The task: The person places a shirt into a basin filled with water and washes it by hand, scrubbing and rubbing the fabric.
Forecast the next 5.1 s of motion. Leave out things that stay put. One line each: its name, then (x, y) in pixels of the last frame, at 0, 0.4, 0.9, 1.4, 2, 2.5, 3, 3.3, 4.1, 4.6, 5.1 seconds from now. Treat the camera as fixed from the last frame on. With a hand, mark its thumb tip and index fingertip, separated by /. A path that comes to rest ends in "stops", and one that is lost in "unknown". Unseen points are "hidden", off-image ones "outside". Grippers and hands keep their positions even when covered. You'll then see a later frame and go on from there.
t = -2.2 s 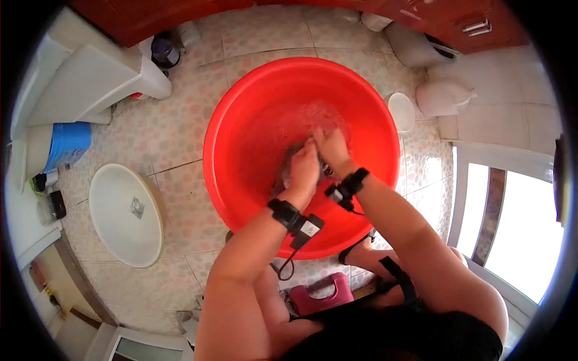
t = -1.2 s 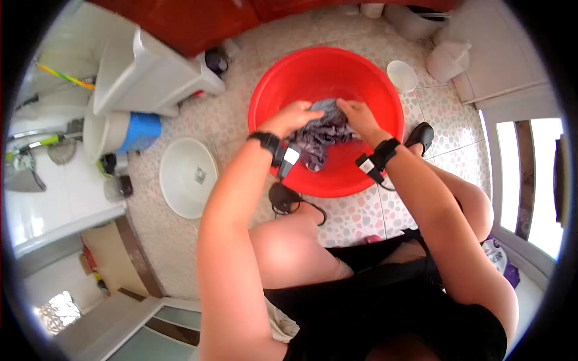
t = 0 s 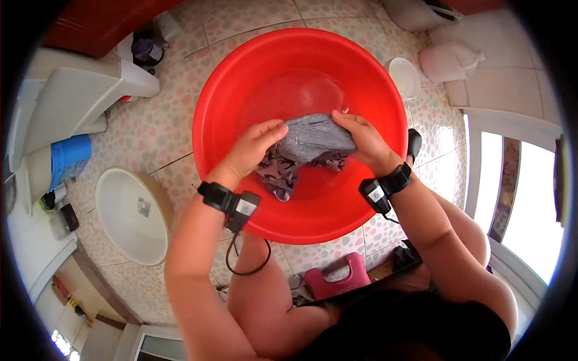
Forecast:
grey shirt with black print: (305, 149) (291, 151) (296, 147) (313, 139) (305, 134) (304, 137) (302, 136) (302, 134) (308, 144) (305, 149) (314, 137)
left hand: (284, 119)/(295, 127) (312, 112)/(321, 139) (305, 115)/(319, 132) (282, 107)/(303, 116) (341, 131)/(325, 125) (334, 129)/(324, 128) (336, 132)/(322, 128) (346, 135)/(318, 128) (286, 109)/(304, 116) (298, 114)/(306, 116) (265, 105)/(280, 102)
right hand: (336, 109)/(319, 122) (320, 96)/(316, 118) (317, 96)/(313, 116) (332, 91)/(315, 106) (331, 95)/(310, 111) (334, 95)/(310, 111) (336, 94)/(307, 112) (334, 95)/(307, 111) (332, 103)/(311, 110) (330, 109)/(311, 121) (348, 96)/(313, 102)

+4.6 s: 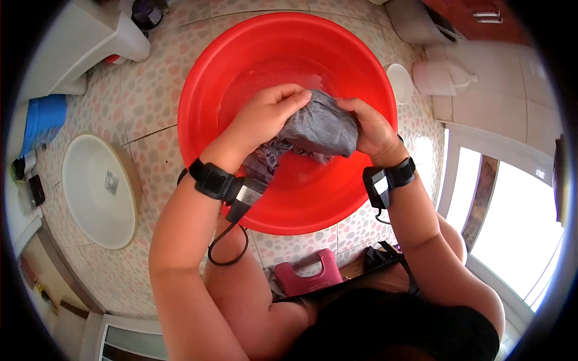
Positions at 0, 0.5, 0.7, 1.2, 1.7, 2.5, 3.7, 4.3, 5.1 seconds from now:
grey shirt with black print: (307, 131) (317, 121) (324, 116) (359, 104) (320, 99) (301, 106) (288, 110) (277, 109) (273, 107)
left hand: (309, 93)/(312, 98) (272, 79)/(282, 82) (271, 83)/(278, 82) (291, 118)/(291, 134) (275, 81)/(327, 87) (276, 86)/(288, 78) (291, 100)/(298, 94) (295, 93)/(297, 98) (292, 101)/(300, 117)
right hand: (339, 95)/(316, 104) (362, 84)/(325, 84) unknown

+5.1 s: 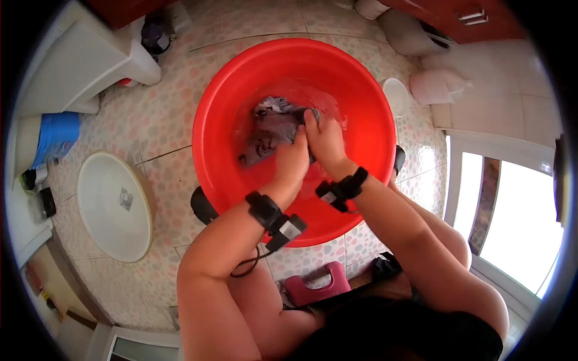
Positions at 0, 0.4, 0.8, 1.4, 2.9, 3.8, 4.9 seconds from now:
grey shirt with black print: (278, 129) (277, 128) (276, 126) (272, 129) (267, 136) stops
right hand: (302, 119)/(304, 127) (297, 133)/(304, 143) (301, 122)/(308, 132) (298, 137)/(301, 141) (297, 132)/(305, 137) (297, 127)/(302, 134) (306, 122)/(308, 130)

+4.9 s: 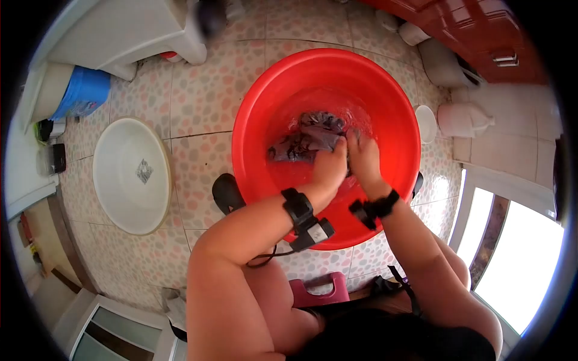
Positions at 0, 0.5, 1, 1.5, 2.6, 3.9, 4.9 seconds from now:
grey shirt with black print: (311, 138) (311, 138) (312, 139) (314, 137) (340, 140) (341, 140) (353, 125)
left hand: (344, 134)/(344, 153) (339, 134)/(343, 153) (338, 135)/(341, 149) (336, 128)/(341, 148) (312, 106)/(338, 108) (296, 123)/(308, 123) (329, 104)/(335, 96)
right hand: (347, 131)/(347, 139) (344, 136)/(346, 144) (347, 135)/(346, 143) (341, 140)/(341, 148) (355, 164)/(362, 137) (354, 170)/(371, 139) (365, 171)/(383, 136)

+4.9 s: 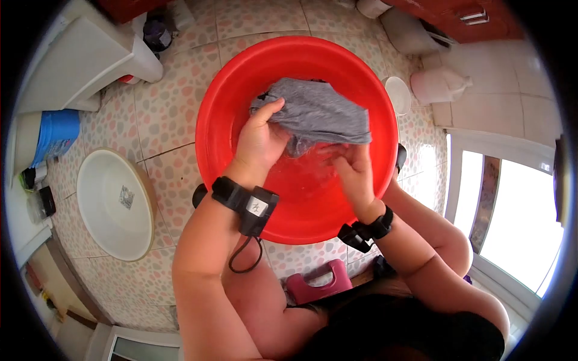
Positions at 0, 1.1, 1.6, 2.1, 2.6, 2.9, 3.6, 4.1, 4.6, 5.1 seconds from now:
grey shirt with black print: (312, 113) (292, 114) (315, 128) (309, 135) (302, 126) (302, 128) (276, 121) (277, 121) (281, 128) (289, 130)
left hand: (280, 96)/(287, 86) (254, 109)/(268, 103) (280, 125)/(293, 129) (279, 108)/(295, 105) (267, 103)/(281, 96) (281, 115)/(281, 102) (278, 113)/(292, 121) (288, 106)/(300, 120) (291, 103)/(300, 116) (307, 110)/(313, 122)
right hand: (334, 158)/(348, 118) (331, 130)/(321, 118) (368, 118)/(351, 102) (358, 118)/(335, 114) (347, 113)/(329, 110) (348, 117)/(329, 112) (285, 132)/(292, 141) (295, 122)/(296, 135) (306, 109)/(303, 124) (319, 104)/(318, 119)

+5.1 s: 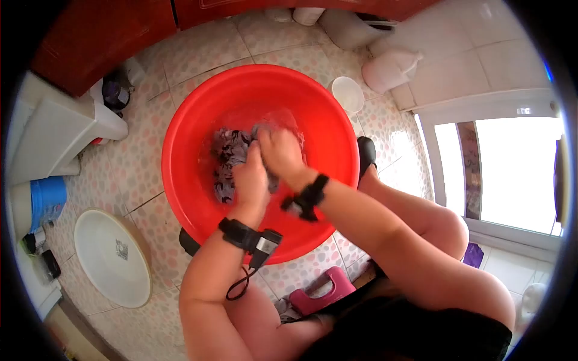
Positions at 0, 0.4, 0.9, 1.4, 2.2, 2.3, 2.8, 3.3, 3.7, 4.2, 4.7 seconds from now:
grey shirt with black print: (239, 161) (235, 158) (258, 151) (240, 164) (236, 163) (232, 160) (232, 162) (236, 163) (227, 159) (245, 162) (247, 162)
left hand: (249, 138)/(261, 147) (242, 141)/(257, 155) (237, 146)/(240, 138) (255, 146)/(267, 165) (244, 144)/(260, 153) (242, 141)/(255, 151) (241, 143)/(252, 148) (250, 148)/(257, 156) (236, 143)/(252, 156) (214, 144)/(232, 144) (193, 147)/(217, 134)
right hand: (259, 130)/(264, 143) (254, 149)/(261, 159) (290, 121)/(271, 131) (257, 139)/(263, 151) (256, 139)/(263, 154) (254, 149)/(260, 160) (252, 143)/(260, 158) (260, 134)/(265, 147) (249, 154)/(257, 165) (278, 127)/(264, 141) (296, 133)/(270, 141)

